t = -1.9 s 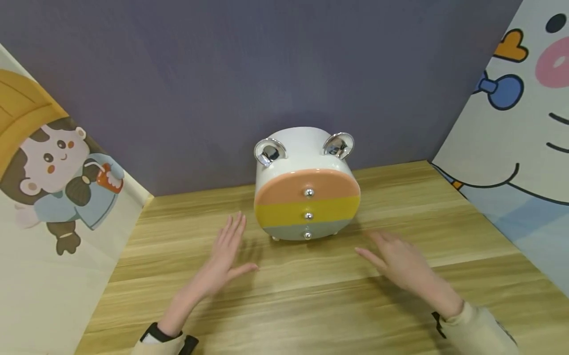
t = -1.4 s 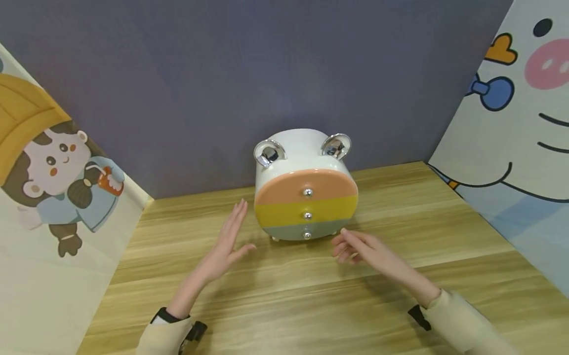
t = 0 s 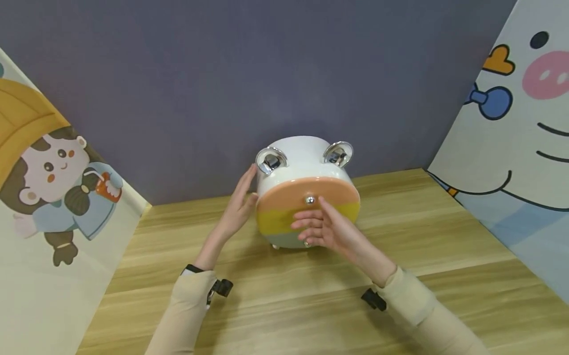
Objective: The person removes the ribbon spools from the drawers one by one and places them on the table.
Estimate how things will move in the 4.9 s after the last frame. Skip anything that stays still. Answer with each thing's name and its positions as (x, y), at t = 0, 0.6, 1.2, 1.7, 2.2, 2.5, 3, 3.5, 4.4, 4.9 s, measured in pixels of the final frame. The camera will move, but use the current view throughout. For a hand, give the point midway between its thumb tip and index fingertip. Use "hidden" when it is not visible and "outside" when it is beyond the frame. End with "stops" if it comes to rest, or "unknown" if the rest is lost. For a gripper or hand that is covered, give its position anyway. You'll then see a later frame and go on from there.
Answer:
orange drawer with silver knob: (309, 194) (309, 194) (308, 193) (308, 195) (309, 199) (310, 202) (310, 206) (311, 211) (314, 222) (314, 225)
right hand: (308, 208) (307, 203) (305, 201) (307, 204) (309, 210) (310, 215) (311, 221) (313, 230) (316, 248) (316, 254)

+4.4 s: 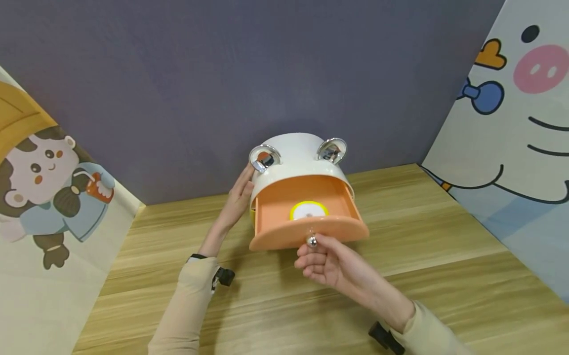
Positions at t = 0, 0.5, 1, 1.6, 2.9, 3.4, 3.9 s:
right hand: (310, 246) (310, 252) (307, 265) (324, 252) (310, 216) (308, 219) (313, 216)

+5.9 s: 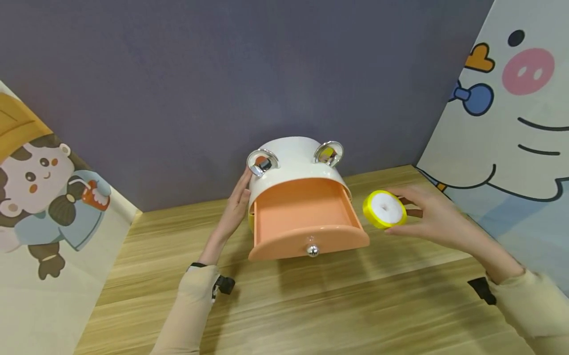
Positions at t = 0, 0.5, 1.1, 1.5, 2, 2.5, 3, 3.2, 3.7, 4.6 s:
yellow ribbon spool: (385, 210) (376, 230) (370, 248) (367, 256) (366, 260) (365, 261) (364, 262) (364, 261) (360, 263) (360, 263)
right hand: (388, 216) (380, 234) (373, 252) (369, 260) (369, 264) (368, 264) (366, 264) (366, 265) (358, 276) (308, 266)

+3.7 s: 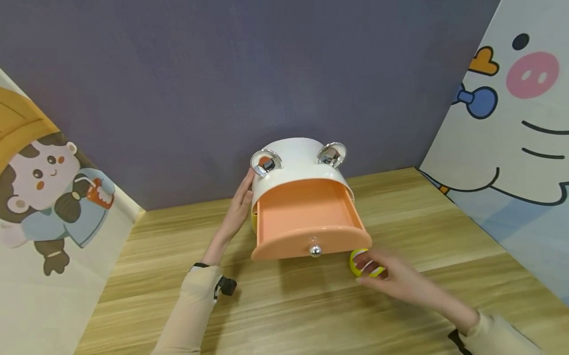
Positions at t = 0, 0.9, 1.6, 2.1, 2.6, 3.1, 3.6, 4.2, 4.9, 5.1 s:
orange drawer with silver knob: (309, 225) (310, 225) (309, 220) (308, 217) (306, 211) (305, 204) (303, 198) stops
right hand: (360, 277) (310, 266) (309, 250) (306, 242) (304, 229) (303, 218) (301, 209) (299, 205) (302, 233) (300, 232)

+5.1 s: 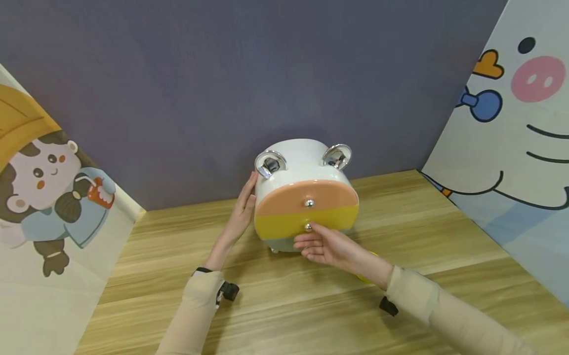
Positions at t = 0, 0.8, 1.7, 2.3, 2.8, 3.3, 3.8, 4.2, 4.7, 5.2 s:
yellow drawer with silver knob: (307, 224) (307, 225) (311, 232) (315, 235) (317, 238) (318, 244) (319, 247) (318, 251) stops
right hand: (304, 234) (307, 232) (311, 249) (314, 256) (316, 262) (319, 271) (322, 278) (320, 289) (323, 291) (323, 309)

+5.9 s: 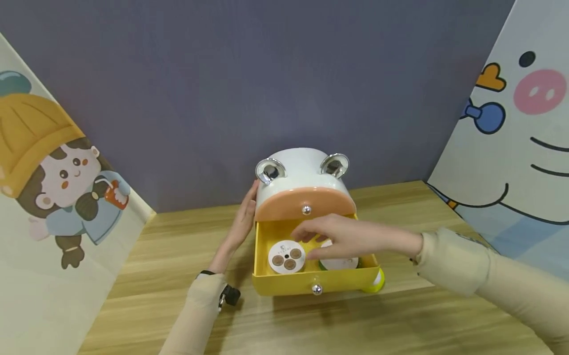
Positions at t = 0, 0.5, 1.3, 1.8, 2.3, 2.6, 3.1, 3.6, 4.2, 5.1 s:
white ribbon spool with brown circles: (287, 257) (287, 258) (290, 253) (298, 242) (319, 240) (345, 237) (395, 230) (414, 253) (407, 270) (408, 276)
right hand: (303, 253) (292, 261) (293, 254) (303, 243) (325, 241) (352, 239) (401, 234) (422, 257) (414, 276) (414, 281)

